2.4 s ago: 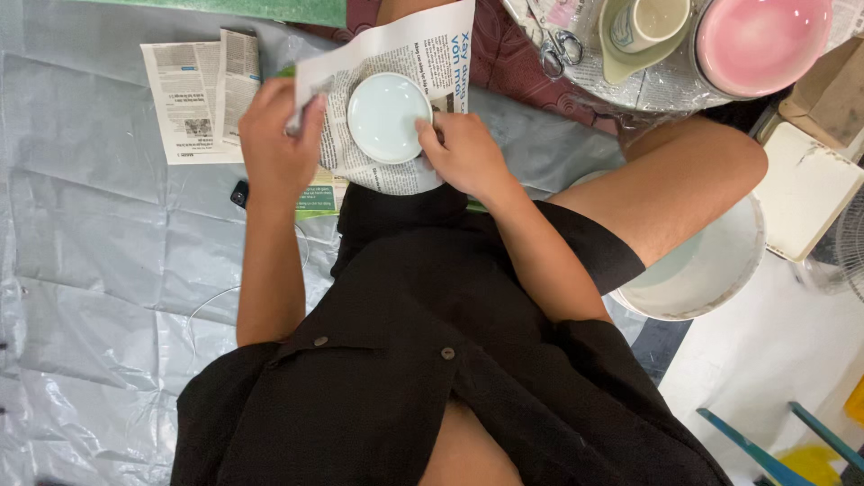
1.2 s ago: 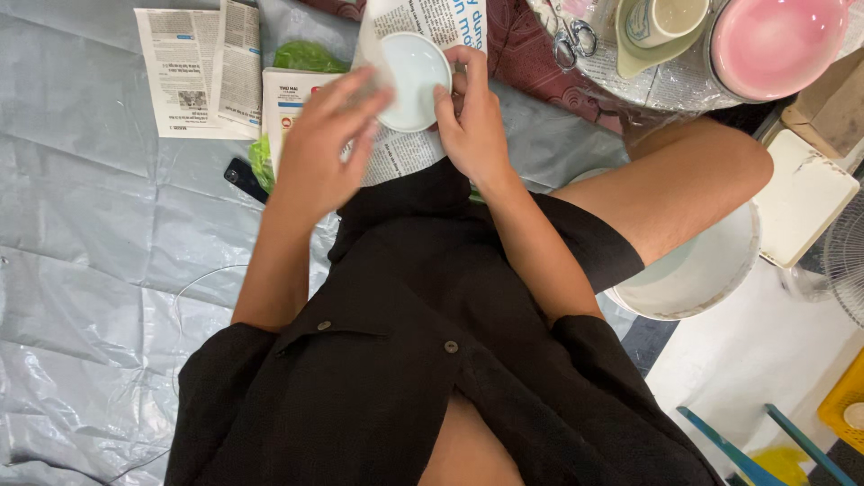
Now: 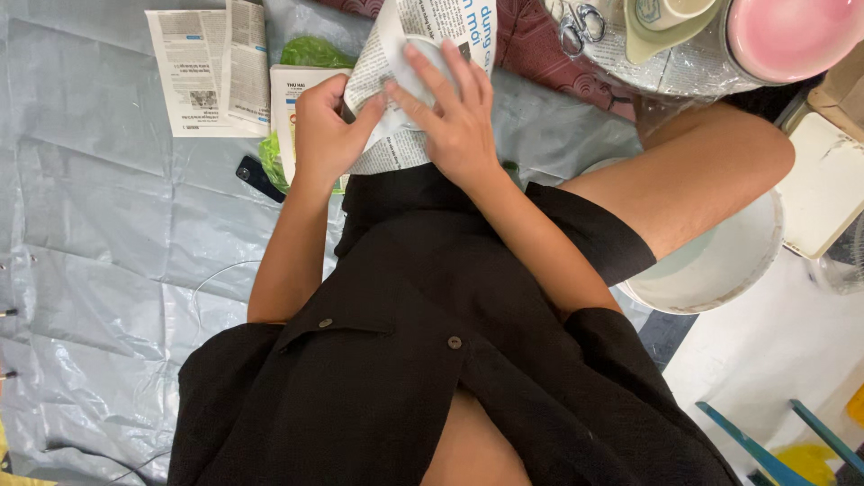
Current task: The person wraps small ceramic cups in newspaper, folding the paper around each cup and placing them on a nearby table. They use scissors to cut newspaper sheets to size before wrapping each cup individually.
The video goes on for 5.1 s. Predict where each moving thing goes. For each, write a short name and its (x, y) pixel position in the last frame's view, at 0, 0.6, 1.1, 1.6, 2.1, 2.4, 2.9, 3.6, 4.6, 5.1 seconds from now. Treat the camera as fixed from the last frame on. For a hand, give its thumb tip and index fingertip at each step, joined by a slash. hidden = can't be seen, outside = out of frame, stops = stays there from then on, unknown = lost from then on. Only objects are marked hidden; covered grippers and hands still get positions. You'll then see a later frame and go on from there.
small pale blue ceramic dish: (423, 74) (423, 70) (420, 66) (427, 61) (428, 66) (432, 69) (431, 67) (425, 68) (428, 88) (412, 93)
newspaper sheet with blue headline (small wrap): (421, 78) (421, 73) (414, 79) (416, 76) (418, 70) (422, 69) (425, 74) (422, 80) (417, 94) (404, 86)
left hand: (381, 97)/(370, 104) (390, 123)/(379, 81) (378, 145)/(405, 110) (414, 141)/(424, 117) (411, 120)/(408, 116) (409, 116)/(418, 105) (406, 126)/(416, 102) (406, 112)/(410, 96) (399, 137)/(402, 130) (408, 112)/(336, 42)
right hand: (437, 103)/(392, 83) (412, 119)/(396, 103) (427, 118)/(412, 108) (426, 130)/(410, 86) (430, 123)/(421, 111) (430, 111)/(427, 103) (459, 132)/(454, 116) (450, 147)/(459, 122) (418, 144)/(411, 136) (406, 105)/(435, 57)

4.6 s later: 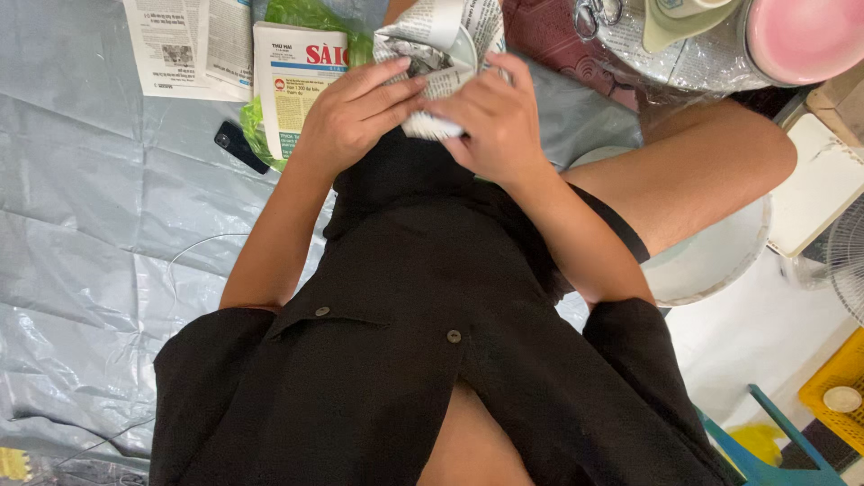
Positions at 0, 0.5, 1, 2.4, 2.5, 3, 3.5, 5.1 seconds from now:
small pale blue ceramic dish: (450, 57) (432, 61) hidden hidden hidden hidden hidden hidden
newspaper sheet with blue headline (small wrap): (437, 62) (424, 53) (446, 59) (438, 99) (432, 104) (428, 106) (431, 92) hidden
left hand: (413, 108)/(417, 101) (427, 82)/outside (443, 78)/(421, 19) (421, 116)/(434, 81) (422, 82)/(428, 58) (431, 77)/(423, 94) (435, 105)/(444, 43) outside
right hand: (433, 118)/(427, 108) (422, 74)/(462, 22) (515, 60)/(495, 36) (440, 100)/(449, 75) (435, 104)/(442, 74) (440, 80)/(449, 62) (449, 77)/(446, 49) outside

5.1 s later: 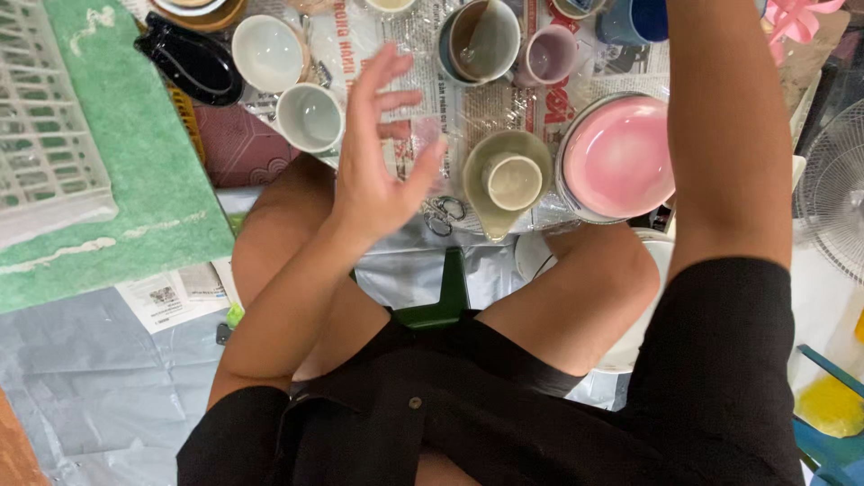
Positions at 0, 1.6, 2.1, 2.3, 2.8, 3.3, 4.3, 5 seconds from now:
white plate with colorful motifs: hidden hidden hidden hidden (463, 177) (469, 229) (454, 235) (437, 193)
crumpled newspaper sheet with blue lettering (large wrap): hidden hidden hidden hidden (460, 166) (464, 205) (442, 226) (433, 184)
left hand: (440, 144)/(381, 57) (418, 136)/(397, 67) (418, 134)/(406, 70) (385, 112)/(385, 75) (423, 168)/(427, 125) (436, 194)/(443, 139) (447, 190)/(440, 168) (388, 137)/(371, 122)

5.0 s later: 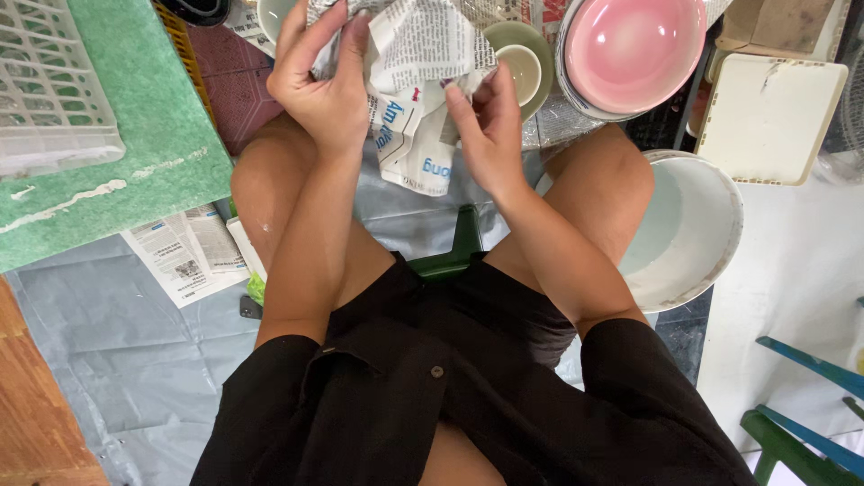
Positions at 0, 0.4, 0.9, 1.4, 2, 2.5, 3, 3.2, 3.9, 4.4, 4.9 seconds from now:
white plate with colorful motifs: (421, 89) (421, 87) (431, 104) (432, 90) (431, 105) (401, 89) hidden hidden hidden hidden hidden
crumpled newspaper sheet with blue lettering (large wrap): (416, 78) (411, 84) (431, 86) (427, 84) (430, 92) (411, 95) (427, 81) (430, 77) (460, 85) (461, 74) (447, 75)
left hand: (362, 26)/(340, 6) (364, 29)/(346, 8) (391, 43)/(375, 20) (402, 62)/(393, 39) (411, 44)/(406, 21) (340, 15)/(328, 11) (382, 26)/(373, 26) (398, 33)/(393, 28) (426, 97)/(413, 24) (446, 87)/(442, 79) (426, 79)/(386, 15)
right hand: (450, 97)/(460, 69) (464, 96)/(462, 100) (505, 61)/(485, 59) (465, 60)/(456, 55) (463, 71)/(457, 45) (500, 121)/(449, 93) (424, 116)/(425, 103) (433, 104)/(434, 82) (463, 75)/(474, 52) (470, 58)/(478, 43) (459, 67)/(469, 47)

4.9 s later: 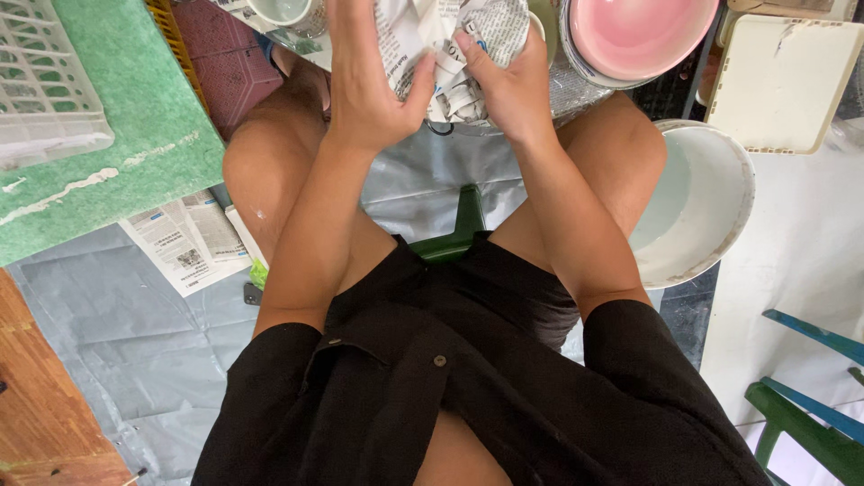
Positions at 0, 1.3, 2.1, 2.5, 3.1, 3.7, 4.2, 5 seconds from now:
crumpled newspaper sheet with blue lettering (large wrap): (448, 49) (449, 54) (446, 67) (447, 63) (421, 48) (409, 49) (405, 62) (428, 116)
left hand: (426, 54)/outside (408, 69)/outside (438, 107)/outside (431, 70)/(408, 1) (395, 34)/(377, 8) (395, 34)/(376, 6) (394, 58)/(382, 3) (416, 125)/(444, 48)
right hand: (461, 40)/(472, 18) (471, 42)/(482, 15) (456, 57)/(475, 14) (458, 48)/(478, 18) (483, 42)/(496, 25) (478, 49)/(463, 35) (441, 118)/(430, 80) (440, 155)/(448, 155)

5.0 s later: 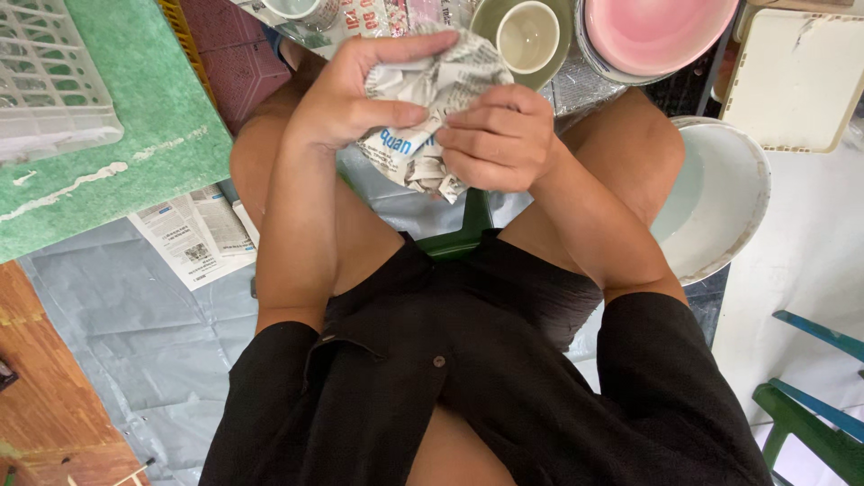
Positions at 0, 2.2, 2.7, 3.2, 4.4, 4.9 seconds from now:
folded newspaper piece: (220, 220) (220, 220) (220, 220) (220, 220) (220, 220) (227, 272)
left hand: (420, 119)/(449, 40) outside outside outside (280, 269)/(281, 261) (225, 260)/(217, 268)

